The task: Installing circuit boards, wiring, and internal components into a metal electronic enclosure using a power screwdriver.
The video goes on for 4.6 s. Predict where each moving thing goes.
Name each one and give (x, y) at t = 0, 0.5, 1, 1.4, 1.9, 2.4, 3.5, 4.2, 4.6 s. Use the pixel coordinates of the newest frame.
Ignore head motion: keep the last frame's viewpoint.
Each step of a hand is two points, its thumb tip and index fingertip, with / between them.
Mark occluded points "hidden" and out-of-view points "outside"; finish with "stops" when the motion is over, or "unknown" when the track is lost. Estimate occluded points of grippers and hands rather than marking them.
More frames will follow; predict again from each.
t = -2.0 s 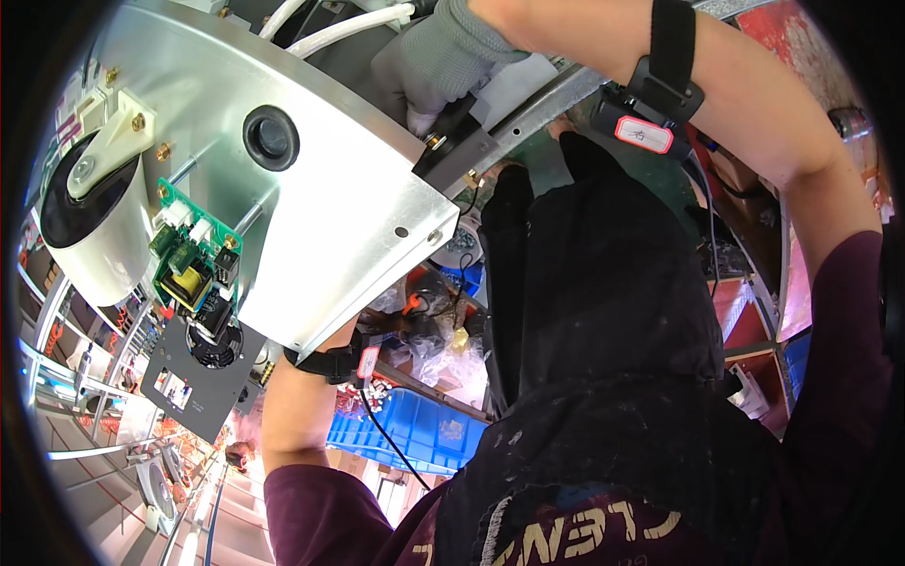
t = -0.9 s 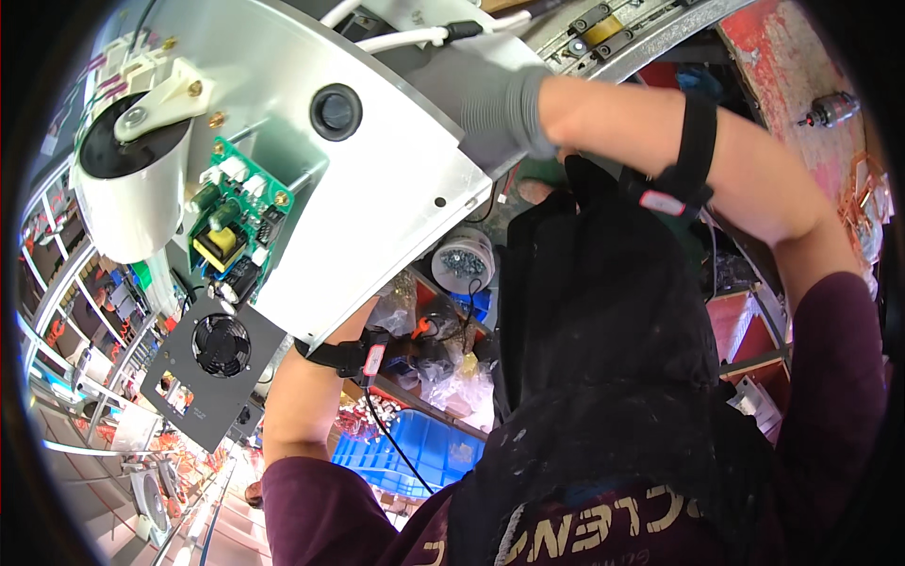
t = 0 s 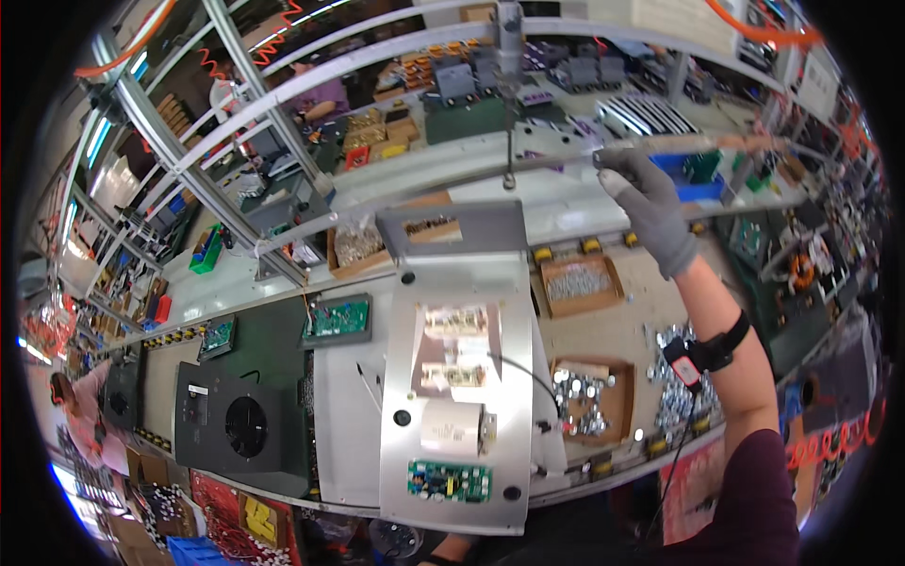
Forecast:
gray pneumatic driver with long socket: (509, 64) (524, 95) (540, 287) (539, 379) (522, 383) (524, 383) (647, 147) hidden hidden
red wire with white connector: hidden hidden hidden hidden hidden hidden hidden outside (359, 548)
left hand: (505, 478)/(507, 463) (502, 481)/(498, 466) (488, 503)/(484, 489) (477, 515)/(473, 500) (477, 517)/(472, 502) (476, 517)/(471, 502) outside outside/(375, 564) (355, 564)/(352, 556)
right hand: (607, 182)/(604, 163) (542, 19)/(528, 21) unknown

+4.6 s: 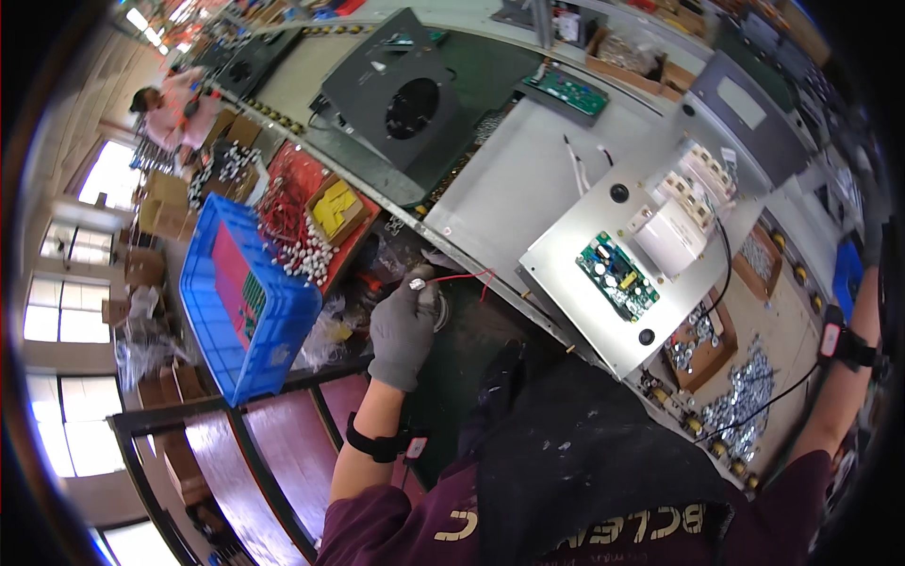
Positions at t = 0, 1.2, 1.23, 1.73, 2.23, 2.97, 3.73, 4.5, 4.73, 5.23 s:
metal electronic enclosure: (667, 233) (656, 234) (656, 233) (655, 235) (654, 236) (656, 234) (670, 227) (589, 186) (582, 184) (621, 266)
red wire with white connector: (460, 277) hidden hidden hidden hidden hidden (727, 201) stops
light gray work pallet: (516, 191) (516, 191) (516, 191) (516, 191) (516, 191) (516, 191) (516, 191) (516, 191) (516, 191) (631, 174)
left hand: (433, 293)/(431, 285) (614, 309)/(622, 299) (614, 311)/(622, 299) (611, 319)/(621, 306) (608, 315)/(618, 301) (613, 314)/(623, 297) (572, 345)/(588, 333) (467, 110)/(481, 113) (504, 108)/(509, 118) (480, 165)/(478, 171)

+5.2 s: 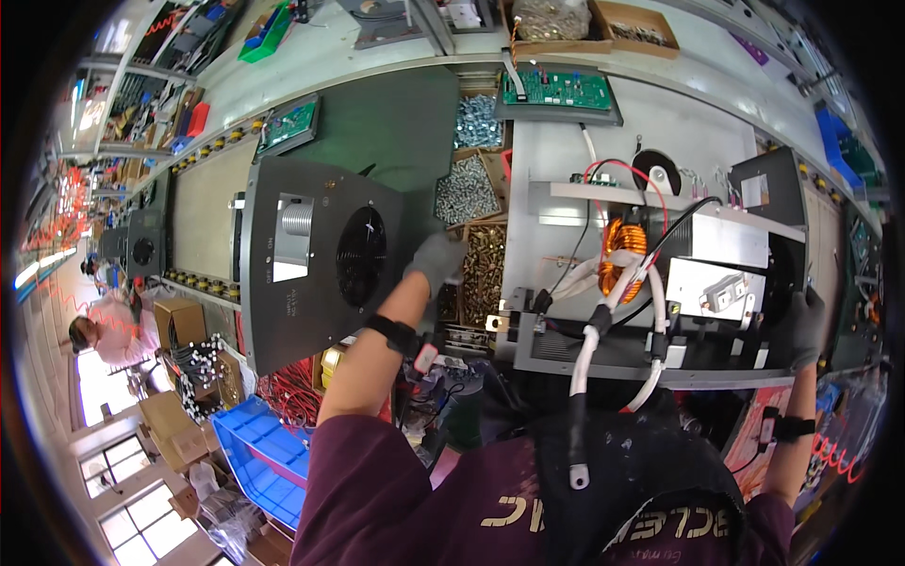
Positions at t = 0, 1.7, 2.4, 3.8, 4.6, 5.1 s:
metal electronic enclosure: (665, 283) (759, 291) stops
light gray work pallet: (636, 177) (754, 218) stops
brass screw: hidden hidden hidden (772, 326) (837, 335) (831, 321)
left hand: (466, 248)/(464, 252) (434, 314)/(433, 299) (439, 285)/(437, 277) (823, 324)/(800, 335) (727, 289)/(725, 281) (735, 308)/(732, 303)
right hand: (799, 294)/(795, 296) (794, 434)/(793, 433) unknown

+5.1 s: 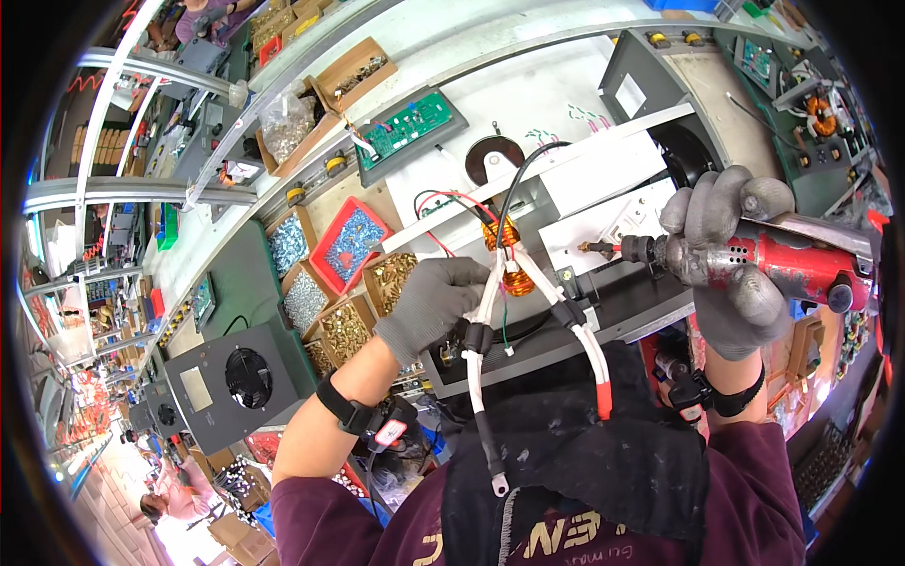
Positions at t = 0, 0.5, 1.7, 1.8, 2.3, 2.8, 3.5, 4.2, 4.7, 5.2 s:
red pneumatic screwdriver: (749, 262) (728, 244) (670, 261) (670, 261) (666, 253) (703, 246) (699, 263) (762, 270) (745, 266) (730, 297)
brass screw: (584, 248) (577, 242) (565, 250) (563, 251) (559, 253) (557, 252) (557, 252) hidden hidden hidden
left hand: (489, 295)/(494, 287) (503, 293)/(508, 286) (533, 274)/(534, 283) (537, 277)/(531, 286) (538, 276)/(531, 285) (508, 284)/(520, 277) (519, 245)/(520, 236) (572, 241)/(559, 235) (560, 227)/(571, 221) (570, 208)/(573, 242)
right hand: (742, 308)/(750, 197) (713, 273)/(713, 182) (606, 282)/(616, 209) (618, 282)/(626, 206) (616, 277)/(626, 201) (645, 265)/(656, 185) (644, 279)/(650, 182) (717, 295)/(731, 195) (707, 287)/(715, 185) (670, 334)/(693, 234)

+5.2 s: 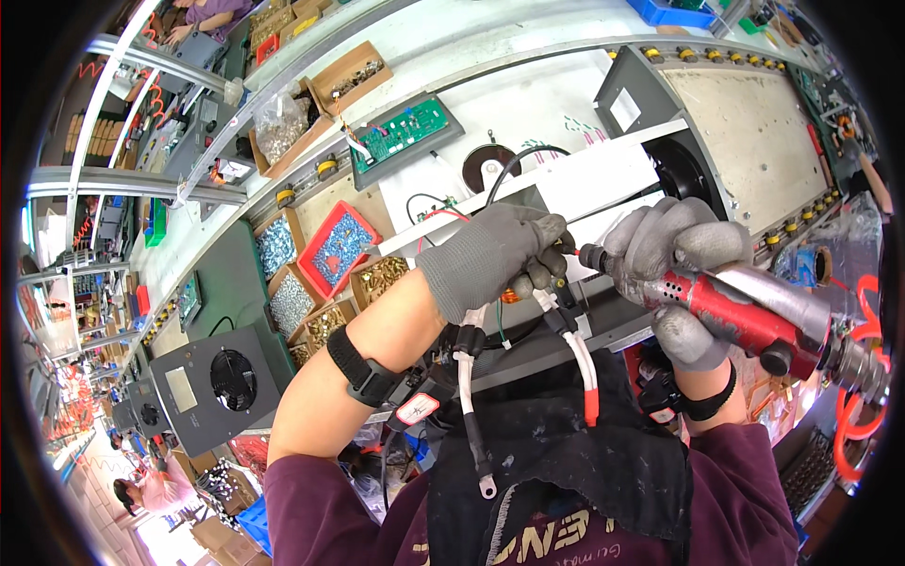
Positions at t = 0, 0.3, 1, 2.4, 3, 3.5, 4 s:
red pneumatic screwdriver: (721, 308) (723, 315) (718, 292) (675, 273) (659, 275) (658, 241) (624, 336)
left hand: (564, 219)/(565, 253) (571, 214)/(560, 260) (518, 298)/(499, 291) (525, 285)/(513, 287) (531, 275)/(527, 276) (529, 270)/(528, 269) (463, 237)/(496, 255)
right hand: (663, 343)/(688, 248) (654, 350)/(686, 267) (666, 313)/(681, 222) (623, 286)/(630, 223) (604, 290)/(618, 223) (590, 257)/(596, 212) (607, 371)/(629, 246)

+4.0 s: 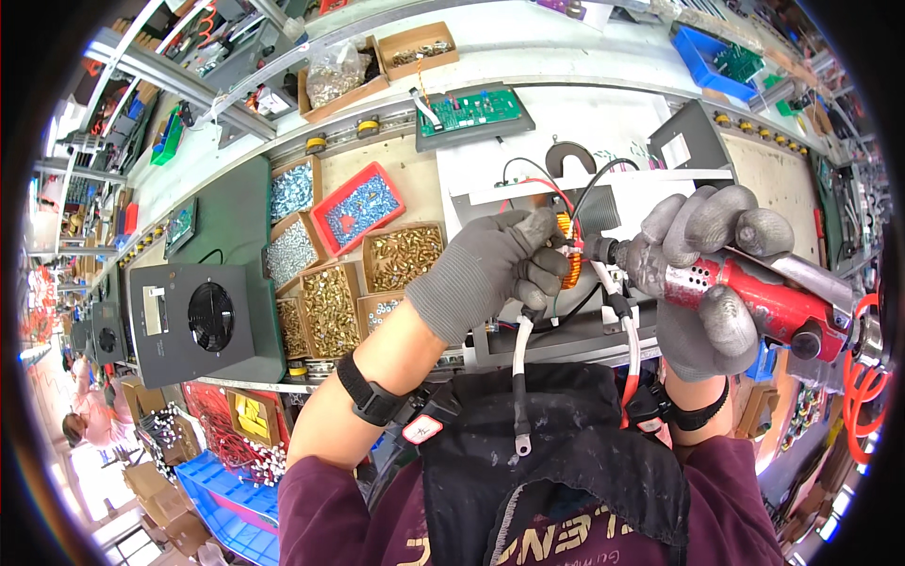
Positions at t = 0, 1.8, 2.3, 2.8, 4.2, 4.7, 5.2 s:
red pneumatic screwdriver: (735, 290) hidden hidden hidden (798, 269) (788, 250) (778, 242)
small green circuit board: hidden (272, 530) (259, 533) (174, 452) (669, 228) (691, 289) (688, 292)
left hand: (546, 210)/(564, 237) (279, 526)/(282, 527) (255, 535)/(256, 532) (168, 468)/(170, 443) (672, 235)/(661, 227) (689, 293)/(686, 274) (680, 296)/(667, 286)

